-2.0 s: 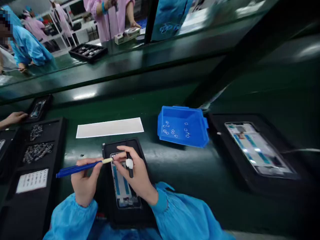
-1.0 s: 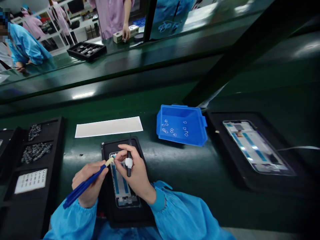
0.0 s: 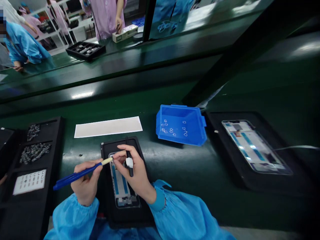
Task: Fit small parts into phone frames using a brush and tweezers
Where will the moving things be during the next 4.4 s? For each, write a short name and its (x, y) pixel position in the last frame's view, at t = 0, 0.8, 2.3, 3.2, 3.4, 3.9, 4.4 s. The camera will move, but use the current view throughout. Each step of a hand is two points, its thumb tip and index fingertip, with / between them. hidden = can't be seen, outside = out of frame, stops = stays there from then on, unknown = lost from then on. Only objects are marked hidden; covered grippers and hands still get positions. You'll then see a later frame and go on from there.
blue pen-shaped brush with pale tip: (84, 173) (85, 168) (104, 151) (110, 149) (111, 149) (112, 148) (114, 148)
black tweezers with white wrap: (130, 163) (129, 163) (143, 154) (134, 153) stops
left hand: (100, 165)/(94, 166) (98, 162)/(93, 163) (115, 151)/(114, 150) (118, 149)/(119, 149) (119, 149)/(120, 148) (120, 148)/(121, 148) (123, 148)/(122, 148)
right hand: (115, 160)/(117, 148) (117, 160)/(117, 149) (138, 147)/(129, 136) (133, 151)/(124, 143) stops

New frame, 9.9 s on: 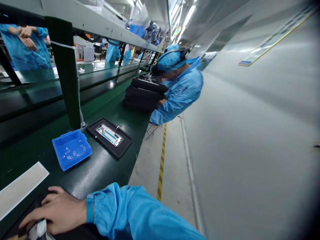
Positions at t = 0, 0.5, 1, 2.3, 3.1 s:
black tweezers with white wrap: (40, 230) (44, 214) hidden (43, 223) (42, 231)
right hand: (43, 225)/(19, 225) (30, 223)/(20, 225) unknown

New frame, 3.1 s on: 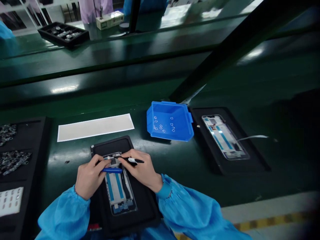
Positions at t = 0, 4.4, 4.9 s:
blue pen-shaped brush with pale tip: (111, 170) (68, 215) (50, 182)
black tweezers with white wrap: (131, 160) (153, 171) (115, 157)
left hand: (105, 165)/(109, 160) (70, 206)/(77, 193) (51, 181)/(56, 176)
right hand: (119, 158)/(121, 160) (141, 173)/(140, 160) (110, 155)/(105, 151)

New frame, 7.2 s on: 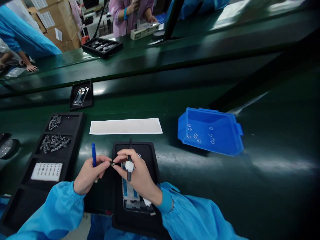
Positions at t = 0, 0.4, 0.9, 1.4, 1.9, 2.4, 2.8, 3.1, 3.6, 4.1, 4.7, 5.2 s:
blue pen-shaped brush with pale tip: (94, 157) (92, 151) (88, 185) (99, 181) (100, 183) (105, 164) (109, 163) (107, 163) (96, 158) (110, 151) (122, 151) (123, 148)
black tweezers with white wrap: (130, 164) (139, 159) (147, 171) (147, 171) (148, 172) (151, 177) (151, 178) (151, 178) (221, 147) (211, 147) (151, 155) (151, 155)
tiny dark phone component: (113, 163) (122, 164) (133, 179) (132, 178) (131, 176) (133, 183) (134, 183) (134, 179) hidden hidden hidden hidden
left hand: (110, 160)/(109, 162) (94, 151)/(93, 145) (108, 178)/(104, 180) (117, 178)/(109, 177) (117, 177)/(114, 177) (117, 167)/(109, 165) (120, 164)/(111, 162) (119, 164)/(109, 162) (112, 156)/(103, 156) (124, 152)/(119, 151) (135, 152)/(133, 152) (136, 151)/(133, 150)
right hand: (115, 165)/(117, 155) (124, 164)/(126, 150) (132, 180)/(130, 160) (132, 179)/(130, 159) (131, 178)/(132, 159) (133, 182)/(133, 166) (133, 184)/(133, 166) (135, 179)/(135, 164) (197, 142)/(202, 131) (197, 142)/(193, 132) (150, 158)/(142, 147) (152, 157)/(143, 147)

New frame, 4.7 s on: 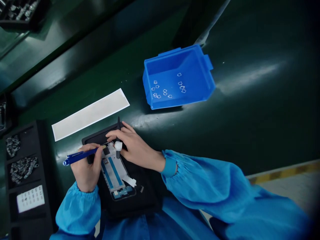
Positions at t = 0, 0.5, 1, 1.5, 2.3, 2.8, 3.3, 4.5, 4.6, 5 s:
blue pen-shaped brush with pale tip: (84, 155) (85, 150) (86, 151) (91, 155) (88, 155) (91, 158) (88, 154) (88, 146) stops
black tweezers with white wrap: (118, 142) (119, 141) (119, 142) (119, 142) (119, 141) (119, 141) (119, 141) (128, 147) (127, 147) (122, 147)
left hand: (101, 147)/(98, 148) (102, 145)/(99, 145) (103, 145)/(101, 145) (107, 144)/(103, 147) (107, 145)/(102, 146) (108, 145)/(105, 147) (107, 144)/(103, 145) (87, 148)/(91, 143) stops
right hand: (120, 145)/(105, 139) (122, 142)/(106, 138) (122, 144)/(107, 139) (121, 144)/(107, 138) (121, 143)/(107, 138) (120, 143)/(108, 139) (120, 143)/(107, 138) (112, 148)/(108, 146) (111, 149)/(111, 146) (109, 150)/(110, 149)

